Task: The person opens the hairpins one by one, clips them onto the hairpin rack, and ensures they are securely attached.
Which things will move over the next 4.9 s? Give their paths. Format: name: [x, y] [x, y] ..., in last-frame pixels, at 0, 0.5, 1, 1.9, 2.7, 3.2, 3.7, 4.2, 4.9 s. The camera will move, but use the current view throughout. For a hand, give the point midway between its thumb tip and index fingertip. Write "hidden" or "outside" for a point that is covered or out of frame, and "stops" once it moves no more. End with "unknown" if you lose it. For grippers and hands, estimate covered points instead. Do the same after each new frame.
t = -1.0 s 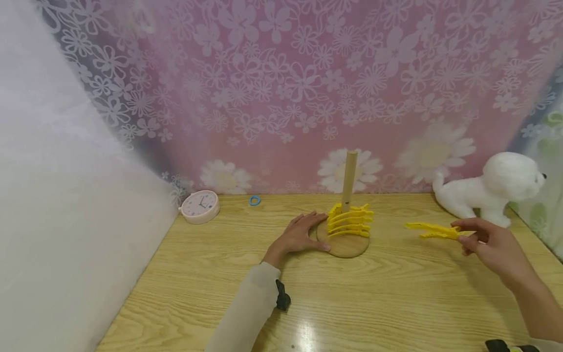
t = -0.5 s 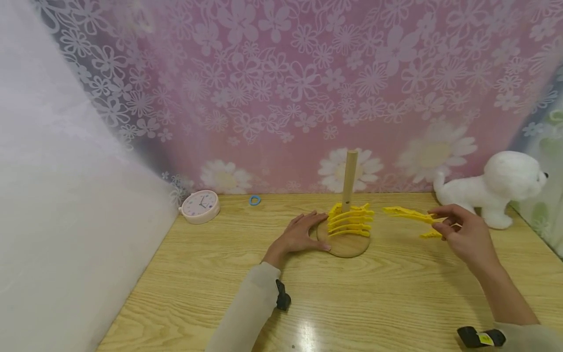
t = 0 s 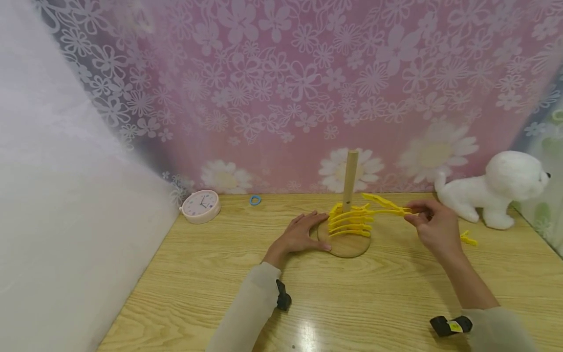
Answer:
yellow banana hair clip: [386, 206] [363, 203] [351, 201] stops
yellow banana hair clip: [464, 238] [464, 238] [464, 238] [464, 238] [464, 238] [464, 238] [464, 238] [464, 238] [449, 238]
right hand: [410, 211] [387, 206] [375, 205] [375, 203] [378, 203] [423, 211] [454, 221] [463, 233] [469, 242]

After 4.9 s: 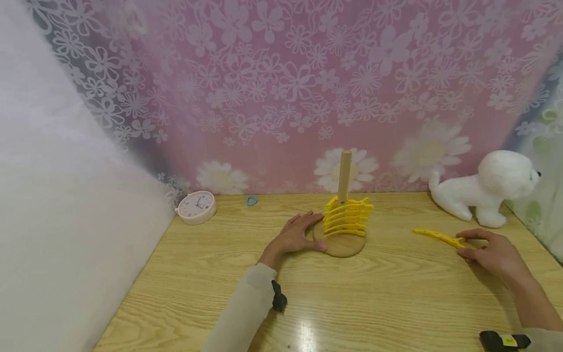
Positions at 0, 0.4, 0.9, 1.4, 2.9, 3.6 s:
yellow banana hair clip: [439, 237] [440, 236] [431, 236] [412, 215] [348, 194] [347, 196]
right hand: [462, 240] [462, 235] [448, 232] [438, 216] [374, 195] [371, 194]

